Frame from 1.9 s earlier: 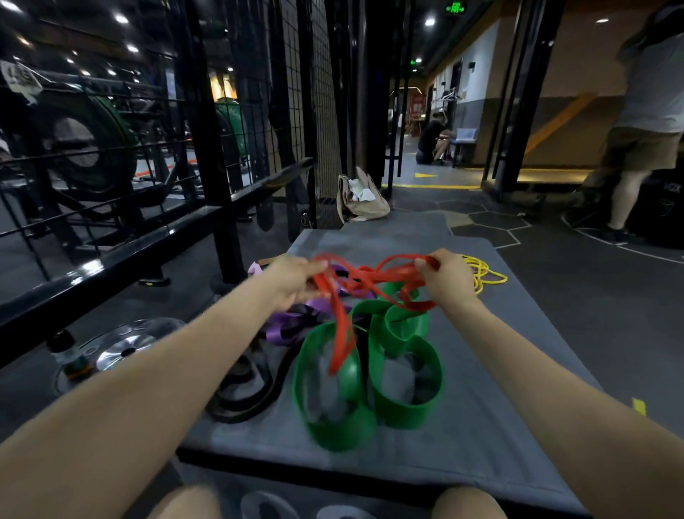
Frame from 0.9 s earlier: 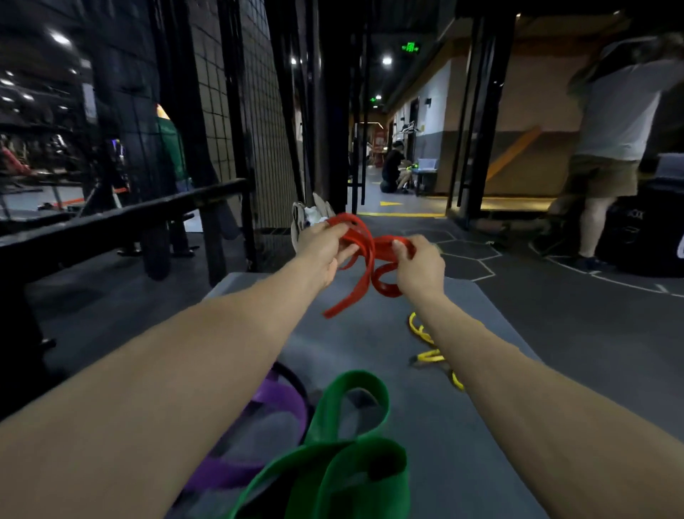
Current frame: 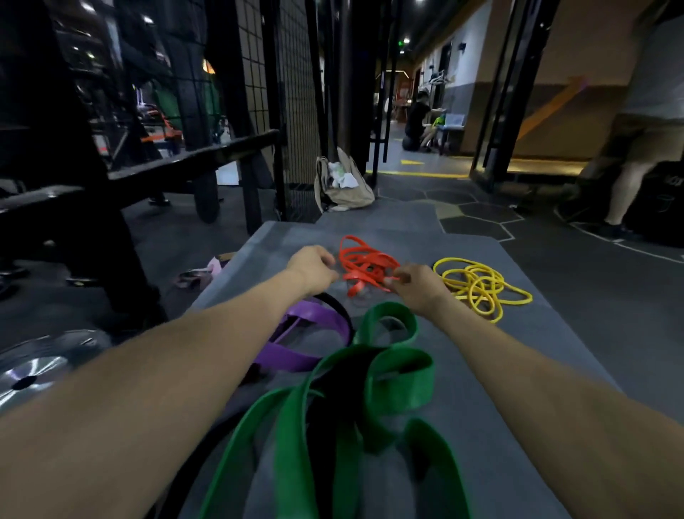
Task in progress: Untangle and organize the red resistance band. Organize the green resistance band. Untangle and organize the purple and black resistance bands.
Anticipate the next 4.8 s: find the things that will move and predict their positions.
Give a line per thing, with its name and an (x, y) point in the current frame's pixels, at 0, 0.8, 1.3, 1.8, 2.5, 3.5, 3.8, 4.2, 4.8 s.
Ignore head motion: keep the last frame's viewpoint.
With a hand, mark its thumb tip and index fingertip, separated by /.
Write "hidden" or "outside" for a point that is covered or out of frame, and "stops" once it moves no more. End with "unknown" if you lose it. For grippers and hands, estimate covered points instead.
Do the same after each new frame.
green resistance band: (347, 412) (347, 405) (363, 403) (397, 417) (516, 366) (525, 374) (527, 372) (517, 372) (517, 372)
left hand: (332, 273)/(331, 262) (238, 509)/(229, 469) (272, 513)/(289, 481) (296, 417)/(299, 425) (561, 311)/(573, 353) (477, 379)/(464, 332) (442, 372)/(433, 333) (311, 406)/(311, 369) (171, 484)/(174, 456)
right hand: (383, 281)/(387, 289) (310, 474)/(351, 507) (273, 463)/(327, 449) (368, 464)/(371, 436) (623, 381)/(613, 336) (585, 392)/(563, 321) (545, 389)/(529, 327) (407, 416)/(404, 368) (223, 450)/(228, 399)

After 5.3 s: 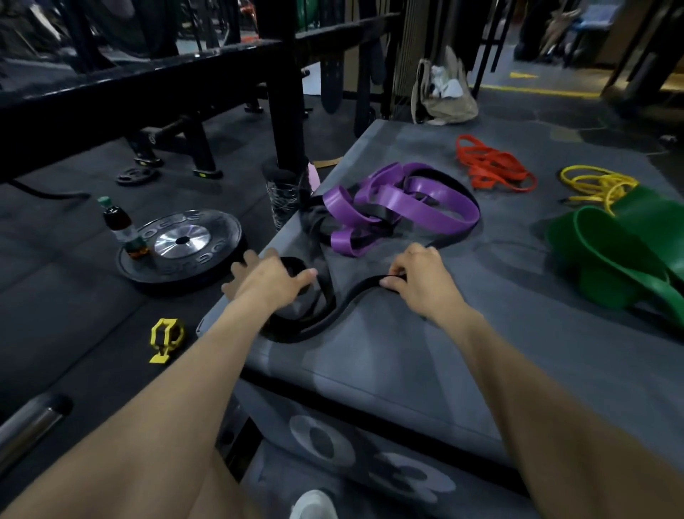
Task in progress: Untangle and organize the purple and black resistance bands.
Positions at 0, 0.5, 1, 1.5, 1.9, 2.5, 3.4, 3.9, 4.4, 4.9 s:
purple resistance band: (398, 205) (398, 205) (398, 205) (398, 205) (398, 205) (398, 205) (396, 207) (382, 219) (398, 234) (402, 234)
black resistance band: (317, 300) (375, 303) (372, 303) (422, 321) (439, 318) (526, 316) (553, 303) (515, 318) (543, 306) (508, 317)
left hand: (313, 267)/(275, 257) (391, 287)/(388, 278) (373, 270)/(364, 278) (424, 293)/(438, 282) (422, 256)/(426, 260) (408, 271)/(384, 231) (308, 202)/(309, 226) (258, 207)/(261, 225) (362, 249)/(388, 199) (393, 271)/(399, 252)
right hand: (381, 276)/(390, 277) (426, 273)/(437, 275) (406, 260)/(411, 272) (399, 260)/(407, 280) (424, 274)/(428, 275) (569, 299)/(559, 287) (477, 242)/(481, 237) (516, 253)/(495, 234) (437, 277)/(425, 264) (489, 253)/(498, 253)

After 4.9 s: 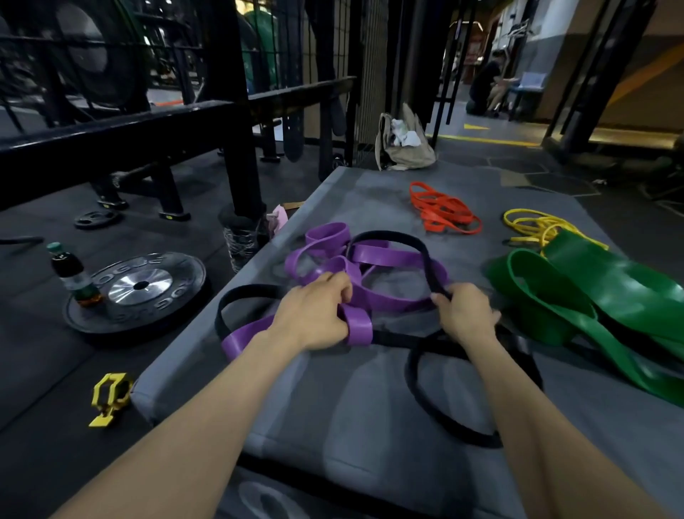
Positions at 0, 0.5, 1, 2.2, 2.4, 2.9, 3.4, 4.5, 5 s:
purple resistance band: (347, 280) (377, 283) (369, 298) (347, 297) (336, 293) (345, 299) (312, 304) (334, 308) (362, 248)
black resistance band: (454, 358) (451, 376) (460, 381) (455, 385) (454, 391) (450, 391) (445, 375) (452, 372) (458, 367)
left hand: (341, 317)/(347, 298) (375, 277)/(375, 221) (430, 240)/(426, 241) (345, 283)/(341, 296) (328, 281)/(336, 277) (354, 292)/(352, 297) (272, 255)/(274, 260) (332, 319)/(321, 283) (348, 203)/(330, 181)
right hand: (435, 295)/(445, 294) (456, 263)/(429, 252) (417, 300)/(438, 241) (435, 384)/(429, 307) (405, 392)/(404, 312) (366, 299)/(384, 330) (429, 272)/(430, 271) (429, 251)/(425, 267) (461, 254)/(449, 268)

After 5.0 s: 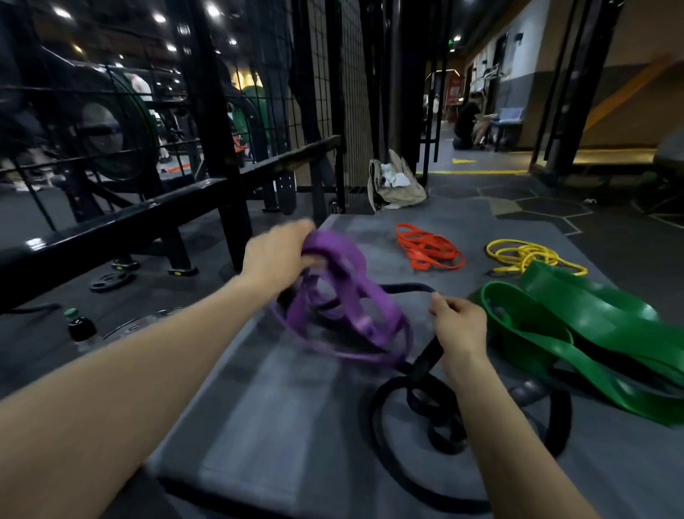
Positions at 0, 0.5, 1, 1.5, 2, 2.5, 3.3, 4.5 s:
purple resistance band: (344, 294) (319, 336) (327, 342) (291, 341) (321, 356) (324, 363) (284, 344) (300, 377)
black resistance band: (444, 401) (434, 406) (435, 407) (431, 411) (439, 420) (441, 425) (429, 293) (518, 285)
left hand: (327, 256)/(310, 238) (292, 329)/(281, 274) (323, 330)/(327, 318) (199, 311)/(204, 327) (267, 374)/(284, 343) (368, 376)/(346, 341) (279, 298)/(269, 271) (400, 338)/(400, 349)
right hand: (434, 292)/(427, 306) (425, 315)/(420, 331) (422, 323)/(418, 337) (416, 329)/(412, 348) (380, 381)/(407, 370) (388, 382)/(399, 369) (450, 217)/(446, 233) (592, 186)/(585, 216)

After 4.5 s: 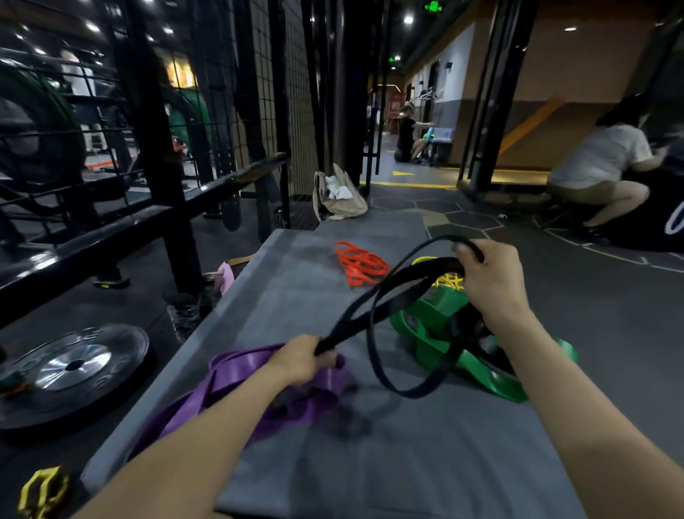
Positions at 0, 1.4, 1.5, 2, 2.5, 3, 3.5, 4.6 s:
purple resistance band: (246, 394) (278, 383) (281, 379) (281, 365) (309, 377) (284, 365) (295, 289) (282, 345)
black resistance band: (417, 310) (386, 413) (387, 413) (382, 413) (384, 411) (395, 409) (392, 392) (384, 395)
left hand: (333, 354)/(332, 363) (337, 337)/(322, 310) (322, 370)/(309, 335) (258, 361)/(241, 331) (321, 352)/(317, 328) (295, 243)/(298, 259) (283, 111)/(285, 133) (237, 239)/(237, 265)
right hand: (460, 243)/(458, 263) (350, 300)/(367, 316) (363, 296)/(382, 311) (408, 273)/(410, 292) (405, 270)/(401, 281) (424, 256)/(418, 272) (365, 246)/(369, 252) (383, 264)/(394, 286)

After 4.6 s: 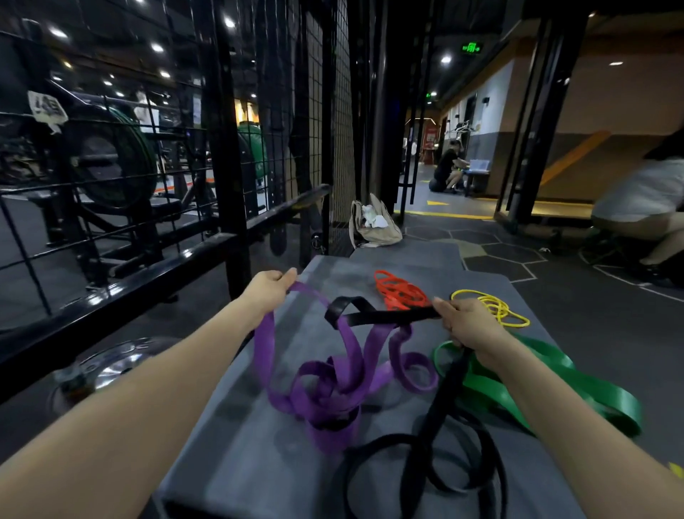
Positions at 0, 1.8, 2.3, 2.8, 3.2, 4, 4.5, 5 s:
purple resistance band: (331, 369) (339, 349) (329, 299) (320, 350) (314, 362) (343, 384) (359, 387) (336, 342)
black resistance band: (433, 428) (439, 432) (434, 422) (429, 430) (426, 442) (420, 466) stops
left hand: (297, 267)/(295, 291) (341, 229)/(333, 237) (322, 184)/(314, 197) (311, 219)/(305, 222) (322, 252)/(312, 254) (324, 334)/(322, 339) (324, 394)/(320, 386) (240, 263)/(247, 284)
right hand: (432, 298)/(444, 320) (443, 284)/(450, 315) (433, 286)/(429, 304) (425, 321)/(426, 344) (420, 364)/(432, 357) (375, 330)/(380, 326) (378, 356)/(386, 333) (396, 360)/(411, 366)

